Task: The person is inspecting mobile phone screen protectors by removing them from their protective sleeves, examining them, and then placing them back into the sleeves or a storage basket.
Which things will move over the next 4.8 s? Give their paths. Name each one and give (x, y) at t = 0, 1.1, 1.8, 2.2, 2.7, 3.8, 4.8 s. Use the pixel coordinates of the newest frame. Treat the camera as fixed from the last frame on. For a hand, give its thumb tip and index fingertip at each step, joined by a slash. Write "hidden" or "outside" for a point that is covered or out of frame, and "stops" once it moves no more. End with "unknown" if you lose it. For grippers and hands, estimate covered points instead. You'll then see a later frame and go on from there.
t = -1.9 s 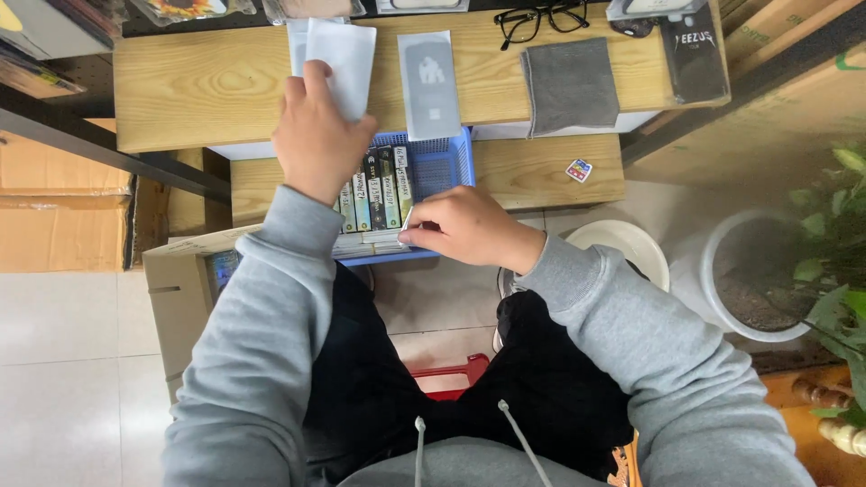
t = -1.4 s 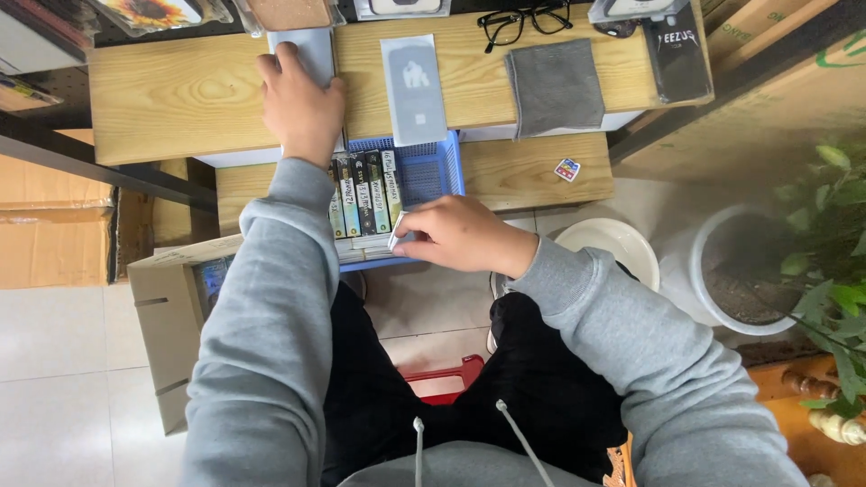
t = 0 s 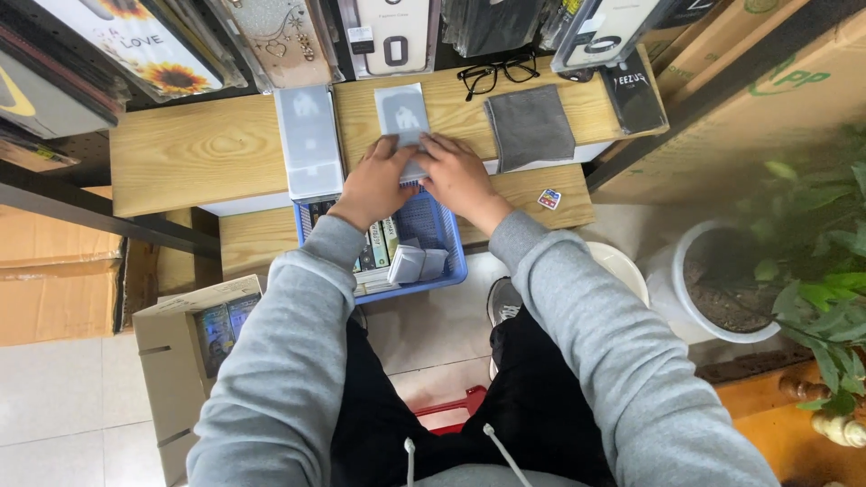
translucent white protective sleeve: (403, 126) (406, 130) (396, 136) (396, 135) (378, 136) (414, 147) (397, 236)
black screen protector with gorilla logo: (403, 126) (406, 131) (396, 137) (396, 136) (378, 137) (414, 149) (399, 239)
left hand: (414, 192)/(415, 149) (400, 178)/(406, 155) (392, 161)/(379, 153) (398, 153)/(389, 154) (364, 155)/(361, 159) (390, 183)/(395, 184) (354, 216)/(412, 156)
right hand: (424, 181)/(415, 158) (423, 176)/(418, 166) (419, 183)/(416, 173) (417, 181)/(413, 168) (412, 177)/(408, 159) (450, 205)/(424, 217) (413, 286)/(428, 304)

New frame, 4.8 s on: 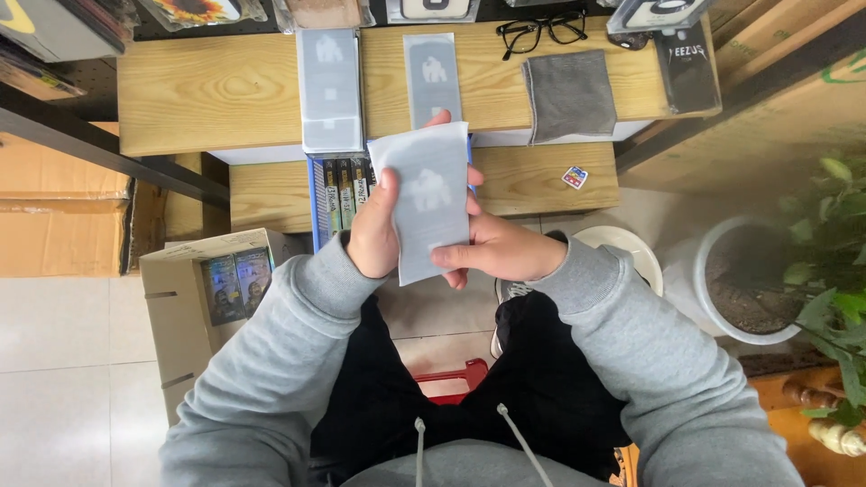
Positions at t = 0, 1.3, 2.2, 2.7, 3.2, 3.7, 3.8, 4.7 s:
translucent white protective sleeve: (425, 203) (466, 266) (473, 292) (461, 290) (423, 285) (407, 230) (408, 230) (400, 229)
black screen protector with gorilla logo: (426, 207) (480, 245) (547, 188) (508, 218) (464, 257) (440, 229) stops
left hand: (380, 176)/(447, 114) (477, 222)/(511, 239) (487, 256)/(530, 280) (466, 209)/(531, 255) (439, 194)/(507, 232) (405, 176)/(472, 182) (405, 175)/(470, 178) (400, 171)/(464, 168)
right hand: (431, 257)/(445, 278) (529, 184)/(471, 151) (629, 92)/(575, 111) (586, 120)/(526, 139) (506, 168)/(467, 185) (460, 203)/(441, 144) (462, 208)/(443, 145) (469, 203)/(457, 135)

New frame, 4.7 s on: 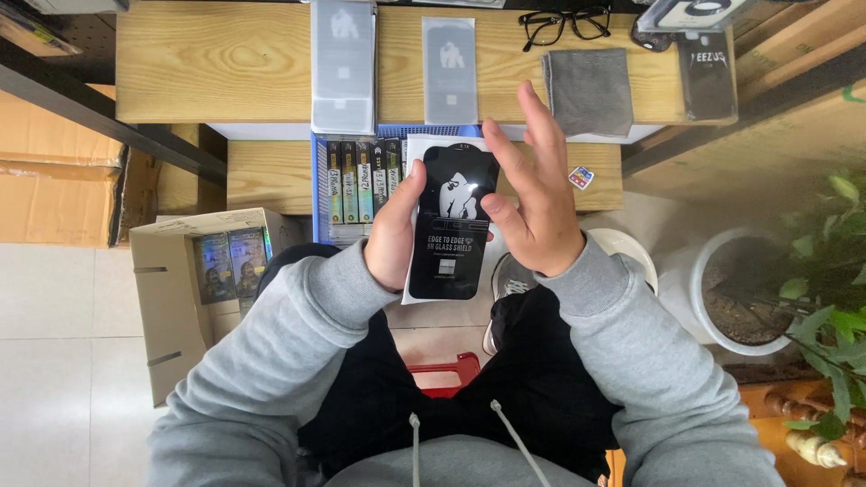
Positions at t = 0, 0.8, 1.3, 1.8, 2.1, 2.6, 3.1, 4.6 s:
translucent white protective sleeve: (414, 221) (412, 221) (407, 215) (369, 180) (370, 184) (401, 213) (414, 224) (445, 166)
black screen protector with gorilla logo: (453, 222) (447, 222) (443, 219) (403, 180) (402, 184) (435, 218) (446, 236) (445, 238)
left hand: (419, 161)/(484, 161) (419, 159)/(483, 167) (408, 156)/(472, 150) (343, 123)/(432, 137) (345, 125)/(429, 137) (403, 156)/(472, 152) (428, 178)/(491, 198) (437, 175)/(488, 175)
right hand: (492, 199)/(485, 127) (475, 217)/(465, 136) (451, 262)/(423, 189) (418, 344)/(370, 284) (419, 325)/(375, 270) (456, 269)/(414, 203) (491, 234)/(466, 156) (470, 254)/(439, 180)

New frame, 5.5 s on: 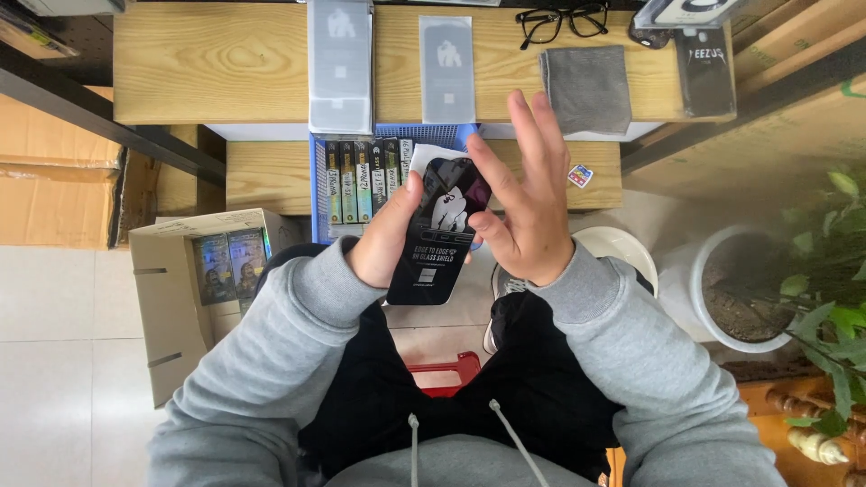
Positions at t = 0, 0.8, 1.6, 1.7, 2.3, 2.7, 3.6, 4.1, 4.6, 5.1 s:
translucent white protective sleeve: (426, 156) (429, 152) (441, 165) (439, 163) (421, 133) (388, 115) (380, 108) (385, 111) (385, 112) (406, 125)
black screen protector with gorilla logo: (438, 233) (439, 231) (440, 237) (437, 241) (418, 217) (400, 198) (393, 195) (395, 199) (394, 199) (406, 211)
left hand: (414, 172)/(483, 204) (419, 170)/(481, 196) (439, 177)/(493, 171) (433, 173)/(486, 169) (381, 142)/(455, 153) (341, 128)/(431, 154) (336, 126)/(428, 156) (340, 127)/(427, 150) (338, 127)/(425, 153) (357, 134)/(440, 165)
right hand: (481, 221)/(470, 140) (470, 228)/(459, 151) (460, 236)/(453, 156) (454, 241)/(446, 159) (420, 304)/(386, 230) (410, 347)/(361, 288) (431, 336)/(380, 282) (422, 342)/(376, 290) (433, 338)/(381, 289) (439, 315)/(389, 261)

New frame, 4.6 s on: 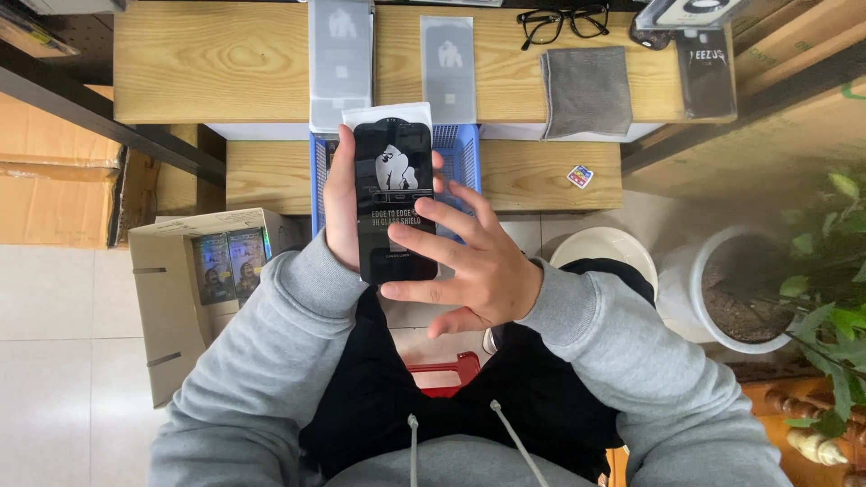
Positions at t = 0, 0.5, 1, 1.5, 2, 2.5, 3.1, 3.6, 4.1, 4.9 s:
translucent white protective sleeve: (387, 112) (409, 125) (391, 113) (407, 123) (439, 152) (440, 157) (404, 122) (431, 153) (445, 175) (431, 154)
black screen protector with gorilla logo: (396, 199) (408, 211) (399, 201) (409, 211) (429, 238) (434, 244) (409, 207) (429, 235) (439, 251) (433, 237)
left hand: (340, 127)/(427, 153) (360, 134)/(443, 166) (345, 128)/(429, 154) (359, 133)/(441, 160) (407, 160)/(477, 180) (414, 167)/(483, 203) (358, 134)/(440, 161) (409, 161)/(465, 164) (441, 183)/(486, 221) (401, 177)/(476, 183)
right hand: (435, 338)/(383, 290) (442, 316)/(392, 262) (440, 339)/(382, 295) (431, 339)/(376, 287) (466, 260)/(426, 193) (495, 230)/(469, 151) (412, 345)/(364, 296) (441, 282)/(402, 215) (471, 250)/(450, 173) (476, 224)/(472, 145)

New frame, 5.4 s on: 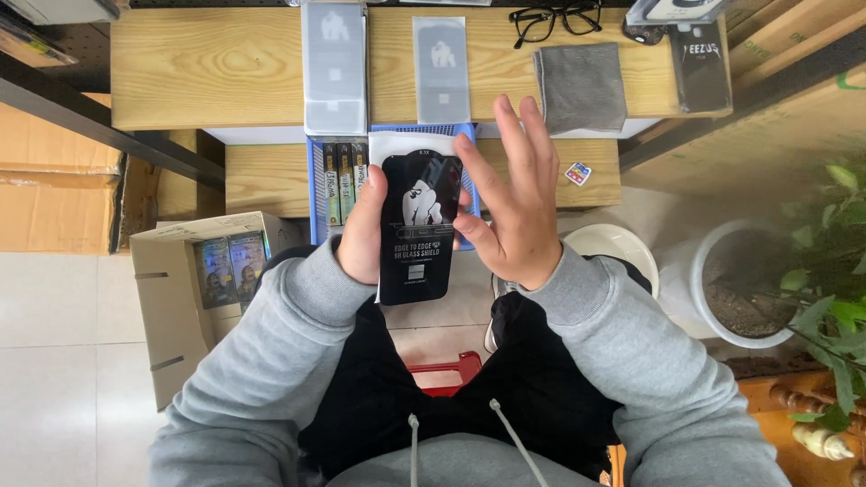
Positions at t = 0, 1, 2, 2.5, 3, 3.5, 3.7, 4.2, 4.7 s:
translucent white protective sleeve: (410, 142) (393, 126) (328, 114) (328, 120) (330, 118) (329, 114) (331, 113) (344, 119) (383, 133)
black screen protector with gorilla logo: (418, 227) (405, 212) (364, 191) (365, 190) (367, 189) (363, 189) (364, 190) (375, 194) (409, 206)
left hand: (371, 170)/(453, 179) (350, 141)/(435, 152) (288, 139)/(388, 129) (288, 143)/(381, 130) (293, 139)/(384, 131) (289, 140)/(381, 128) (289, 142)/(382, 131) (302, 138)/(399, 140) (361, 149)/(433, 167)
right hand: (464, 223)/(459, 141) (450, 228)/(441, 156) (447, 297)/(426, 229) (420, 318)/(385, 263) (427, 309)/(392, 257) (449, 297)/(420, 239) (451, 294)/(424, 234) (442, 312)/(418, 259) (421, 330)/(385, 281)

